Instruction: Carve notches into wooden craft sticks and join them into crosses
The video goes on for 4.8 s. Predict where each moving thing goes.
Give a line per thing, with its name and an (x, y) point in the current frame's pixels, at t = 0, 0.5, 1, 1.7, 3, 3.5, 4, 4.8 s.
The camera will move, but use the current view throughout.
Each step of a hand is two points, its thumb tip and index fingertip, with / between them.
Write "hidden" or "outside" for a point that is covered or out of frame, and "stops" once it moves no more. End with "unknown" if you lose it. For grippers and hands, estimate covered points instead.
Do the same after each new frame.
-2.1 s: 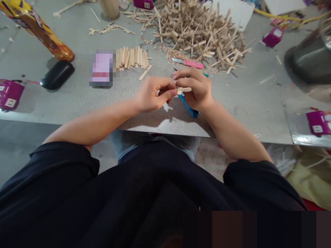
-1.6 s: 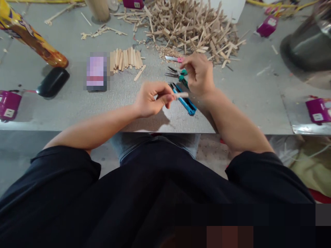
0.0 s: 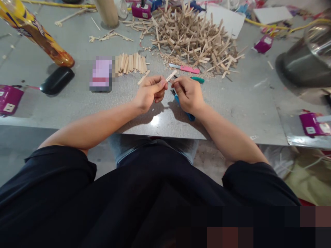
blue and black utility knife: (186, 112) (186, 112) (186, 112) (186, 112) (183, 104) (182, 103) (174, 109) (197, 89)
wooden craft stick: (169, 79) (167, 79) (169, 79) (171, 85) (165, 87) (163, 98) (161, 101) (162, 103)
wooden craft stick: (174, 81) (172, 83) (172, 83) hidden (168, 97) stops
left hand: (171, 76)/(162, 90) (173, 82)/(157, 91) (172, 83)/(159, 92) (174, 85)/(162, 97) (163, 81)/(164, 93) (166, 82)/(163, 95) (166, 87)/(163, 96) (165, 89)/(162, 98)
right hand: (175, 84)/(171, 90) (172, 86)/(170, 96) (172, 87)/(170, 97) (171, 88)/(169, 98) (175, 102)/(180, 99) (172, 96)/(175, 94) (170, 102)/(173, 102) (184, 79)/(188, 80)

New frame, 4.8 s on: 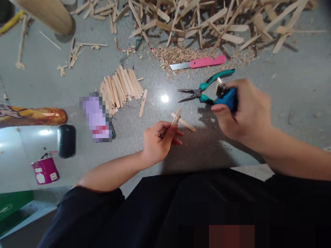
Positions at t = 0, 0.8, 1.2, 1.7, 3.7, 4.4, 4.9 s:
blue and black utility knife: (228, 98) (224, 118) (197, 128) (199, 121) hidden (233, 133) (202, 142)
wooden craft stick: (175, 119) (186, 119) (180, 114) (177, 110) (182, 125) (182, 130) (175, 116)
left hand: (179, 125)/(177, 130) (186, 134)/(183, 134) (180, 132)/(176, 133) (177, 128)/(172, 131) (289, 177)/(299, 189) (175, 136)/(177, 137) (176, 133)/(174, 129)
right hand: (207, 106)/(209, 92) (194, 129)/(200, 120) (186, 137)/(188, 124) (190, 126)/(189, 115) unknown

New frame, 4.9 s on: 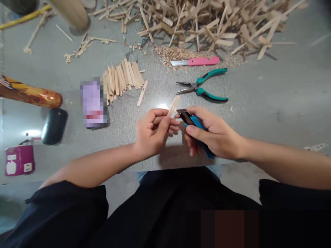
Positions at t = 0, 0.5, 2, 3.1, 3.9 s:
blue and black utility knife: (198, 131) (195, 128) (197, 126) (194, 123) (193, 125)

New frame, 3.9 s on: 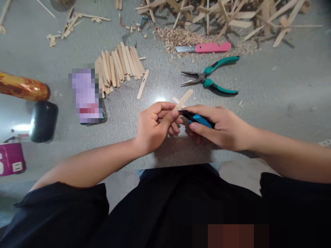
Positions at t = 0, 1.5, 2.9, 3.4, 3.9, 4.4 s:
blue and black utility knife: (201, 121) (210, 119) (220, 108) (225, 104) (218, 138) (215, 127)
wooden craft stick: (181, 103) (187, 128) (149, 80) (145, 85) (185, 116) (175, 108)
slotted wooden craft stick: (143, 84) (143, 84) hidden (146, 90) (195, 120) hidden
left hand: (183, 109)/(178, 109) (187, 122)/(179, 128) (160, 85)/(144, 96) (148, 91)/(139, 94) (207, 136)/(186, 126) (180, 117)/(168, 120)
right hand: (187, 127)/(177, 118) (183, 134)/(195, 124) (193, 111)/(202, 111) (195, 100)/(206, 101) (186, 145)/(198, 127) (183, 134)/(199, 130)

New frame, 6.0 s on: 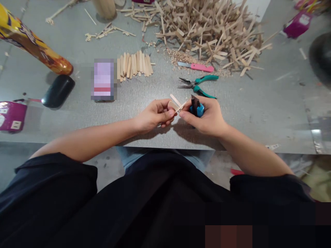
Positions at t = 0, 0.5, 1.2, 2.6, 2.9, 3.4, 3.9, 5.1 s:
blue and black utility knife: (197, 108) (198, 108) (202, 109) (204, 103) (204, 103) (202, 106) (198, 109) (198, 115)
wooden craft stick: (180, 108) (178, 116) (175, 117) (181, 100) (181, 101) (180, 108) (175, 111) (175, 110)
slotted wooden craft stick: (174, 112) (180, 116) (179, 103) (174, 84) (176, 86) (175, 96) (180, 103) (184, 106)
left hand: (183, 113)/(170, 116) (182, 115)/(172, 115) (175, 107)/(170, 95) (175, 101)/(167, 105) (177, 102)/(168, 108) (181, 115)/(166, 118) (182, 122)/(171, 123) (177, 117)/(171, 116)
right hand: (177, 114)/(185, 116) (179, 113)/(186, 110) (178, 116)/(189, 113) (183, 100)/(190, 107) (183, 101)/(189, 107) (179, 110)/(187, 111) (174, 115)/(184, 117) (178, 115)/(182, 118)

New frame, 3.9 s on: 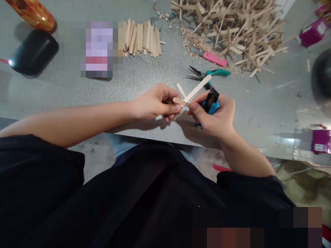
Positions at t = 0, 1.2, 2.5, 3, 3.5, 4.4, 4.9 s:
blue and black utility knife: (209, 103) (211, 110) (200, 101) (161, 103) (174, 113) (204, 117) (218, 99)
wooden craft stick: (183, 103) (184, 101) (195, 78) (147, 94) (148, 93) (150, 89) (181, 87)
slotted wooden craft stick: (192, 94) (196, 98) (204, 79) (156, 91) (168, 80) (183, 116) (201, 82)
left hand: (192, 116)/(176, 116) (187, 110)/(179, 107) (174, 121)/(176, 123) unknown
right hand: (182, 107)/(190, 111) (189, 107)/(190, 112) (182, 99)/(184, 93) (168, 107)/(160, 112) (148, 93)/(158, 104) (188, 121)/(187, 123) (208, 86)/(199, 95)

